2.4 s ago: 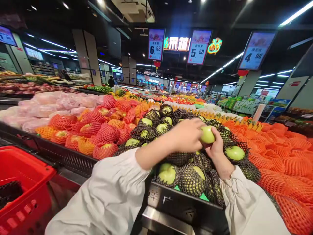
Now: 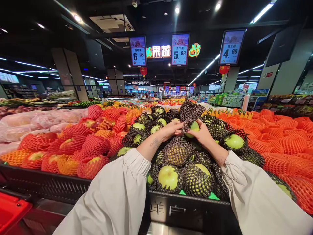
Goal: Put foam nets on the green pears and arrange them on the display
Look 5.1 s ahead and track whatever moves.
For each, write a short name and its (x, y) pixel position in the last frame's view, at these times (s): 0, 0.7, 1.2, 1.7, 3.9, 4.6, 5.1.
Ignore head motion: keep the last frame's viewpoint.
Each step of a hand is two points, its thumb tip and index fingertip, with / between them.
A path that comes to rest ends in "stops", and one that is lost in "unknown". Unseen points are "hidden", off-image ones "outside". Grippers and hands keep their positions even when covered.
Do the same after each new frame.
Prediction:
green pear: (193, 129) (178, 122) (179, 120) (180, 120) (188, 127) (186, 129) (189, 125)
black foam net: (190, 113) (190, 118) (193, 120) (193, 117) (193, 126) (186, 128) (186, 126)
left hand: (191, 122)/(183, 128) (188, 122)/(182, 119) (186, 121)/(182, 116) (185, 121)/(183, 119) (186, 123)/(181, 123) (182, 119)/(181, 119) (179, 119)/(178, 118)
right hand: (186, 131)/(190, 122) (190, 125)/(194, 125) (197, 119)/(198, 117) (201, 115)/(197, 118) unknown

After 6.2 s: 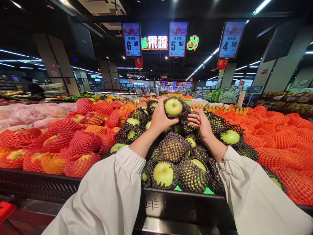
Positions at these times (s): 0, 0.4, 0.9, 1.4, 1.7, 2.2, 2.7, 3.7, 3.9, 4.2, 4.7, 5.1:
green pear: (173, 108) (158, 101) (157, 101) (158, 103) (158, 103) (160, 103) (161, 103) (166, 109) (171, 114) (175, 123) (172, 120) hidden
black foam net: (178, 110) (163, 101) (160, 100) (161, 102) (161, 102) (163, 102) (164, 101) (170, 107) (174, 114) (178, 122) (174, 122) hidden
green pear: hidden hidden hidden hidden hidden hidden hidden hidden hidden (190, 112) (193, 117) (182, 123)
left hand: (177, 119)/(170, 99) (167, 108)/(151, 93) (165, 109)/(149, 92) (165, 109)/(150, 94) (165, 110)/(150, 94) (166, 111)/(153, 94) (166, 110)/(153, 93) (173, 115)/(160, 102) (175, 122)/(167, 107) (177, 132)/(175, 116) (179, 138)/(184, 124) (185, 130)/(184, 117)
right hand: (200, 108)/(190, 112) (173, 153)/(165, 137) (185, 121)/(186, 119) (185, 131)/(194, 121) (184, 132)/(193, 124) (184, 123)/(191, 118) (178, 131)/(172, 124) (179, 135)/(175, 123) (181, 125)/(183, 117) (185, 115)/(193, 111) (189, 116)/(194, 117) (180, 132)/(184, 117)

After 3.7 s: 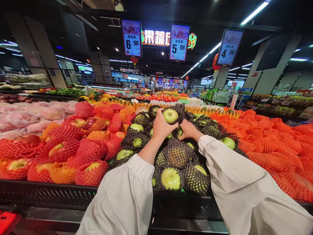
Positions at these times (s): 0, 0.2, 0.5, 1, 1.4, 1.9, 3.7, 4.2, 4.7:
green pear: (170, 116) (174, 121) (178, 129) (175, 126) stops
black foam net: (174, 115) (177, 121) (181, 129) (177, 128) hidden hidden hidden hidden hidden
green pear: hidden hidden (191, 118) (194, 125) (185, 131) (171, 115) (174, 116) (180, 121) (181, 125)
black foam net: hidden hidden hidden hidden (183, 119) (185, 117) hidden (191, 127) (190, 129)
left hand: (177, 123)/(165, 110) (178, 129)/(171, 115) (179, 139)/(178, 123) (181, 144)/(185, 130) (188, 138)/(186, 124) (177, 122)/(167, 110) (182, 121)/(171, 110) (186, 125)/(180, 117) (187, 127)/(185, 124)
right hand: (180, 139)/(176, 127) (182, 130)/(184, 122) (186, 121)/(194, 117) (191, 124)/(195, 124) (183, 140)/(187, 125) (186, 114)/(190, 116) unknown

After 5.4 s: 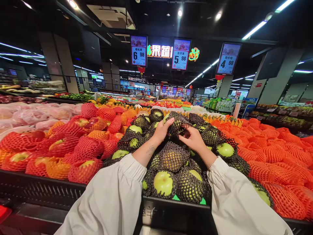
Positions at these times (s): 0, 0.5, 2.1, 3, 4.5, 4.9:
green pear: (170, 123) (167, 120) (182, 139) (181, 129) (190, 125) (188, 125)
black foam net: (178, 125) (174, 124) (187, 139) (182, 129) (188, 125) (186, 125)
left hand: (174, 119)/(174, 122) (171, 116)/(171, 120) (184, 133)/(186, 137) (184, 129)/(182, 128) (176, 125)/(181, 122) (179, 128)/(180, 119)

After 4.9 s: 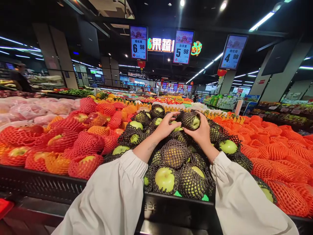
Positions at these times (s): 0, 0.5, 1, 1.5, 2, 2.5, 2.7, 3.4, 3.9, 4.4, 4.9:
green pear: (191, 121) (183, 123) (153, 109) (143, 120) (145, 120) (148, 122) stops
black foam net: (188, 121) (184, 121) (154, 109) (144, 119) (145, 120) (148, 122) stops
green pear: hidden hidden (183, 126) (183, 126) (183, 126) (183, 126) (183, 126) hidden hidden (190, 116) (178, 125)
left hand: (181, 124)/(182, 115) (188, 135)/(181, 115) (159, 117)/(147, 102) (155, 131)/(146, 117) (159, 127)/(153, 117) (171, 137)/(173, 136) (172, 140)/(173, 139) (173, 141)/(173, 139) (172, 140)/(173, 140) (175, 135)/(179, 123) (180, 135)/(179, 116)
right hand: (185, 127)/(196, 112) (179, 132)/(192, 110) (178, 141)/(175, 128) (181, 144)/(180, 129) (180, 142)/(179, 129) (180, 141)/(180, 127) (185, 123)/(189, 111) (177, 121)/(178, 115) (171, 129)/(174, 115) (183, 121)/(196, 105) (178, 132)/(186, 117)

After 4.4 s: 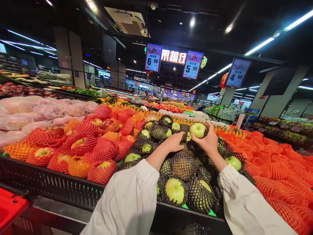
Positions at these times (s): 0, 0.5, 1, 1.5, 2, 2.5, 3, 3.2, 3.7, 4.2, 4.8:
green pear: (198, 131) (187, 138) (186, 134) (187, 138) (181, 131) (180, 130) (179, 130) (180, 131) (176, 128) (187, 138) (178, 129)
black foam net: (200, 140) (196, 142) (200, 144) (204, 135) (197, 141) (193, 142) (194, 143) (194, 143) (190, 139) (200, 144) (194, 139)
left hand: (184, 148)/(187, 136) (188, 149)/(188, 130) (191, 136)/(188, 132) (193, 142)/(190, 135) (186, 131)/(184, 129) (186, 131)/(183, 128) (185, 130)/(182, 127) (186, 131)/(183, 128) (177, 127)/(177, 126) (189, 140)/(190, 135) (180, 127)/(180, 128)
right hand: (192, 135)/(204, 121) (187, 146)/(195, 132) (209, 134)/(201, 133) (199, 137)/(198, 136) (203, 136)/(203, 137) (198, 139)/(199, 140) (192, 147)/(196, 152) (195, 151)/(196, 153) (198, 143)/(195, 146) (203, 145)/(201, 148) (194, 144)/(196, 141)

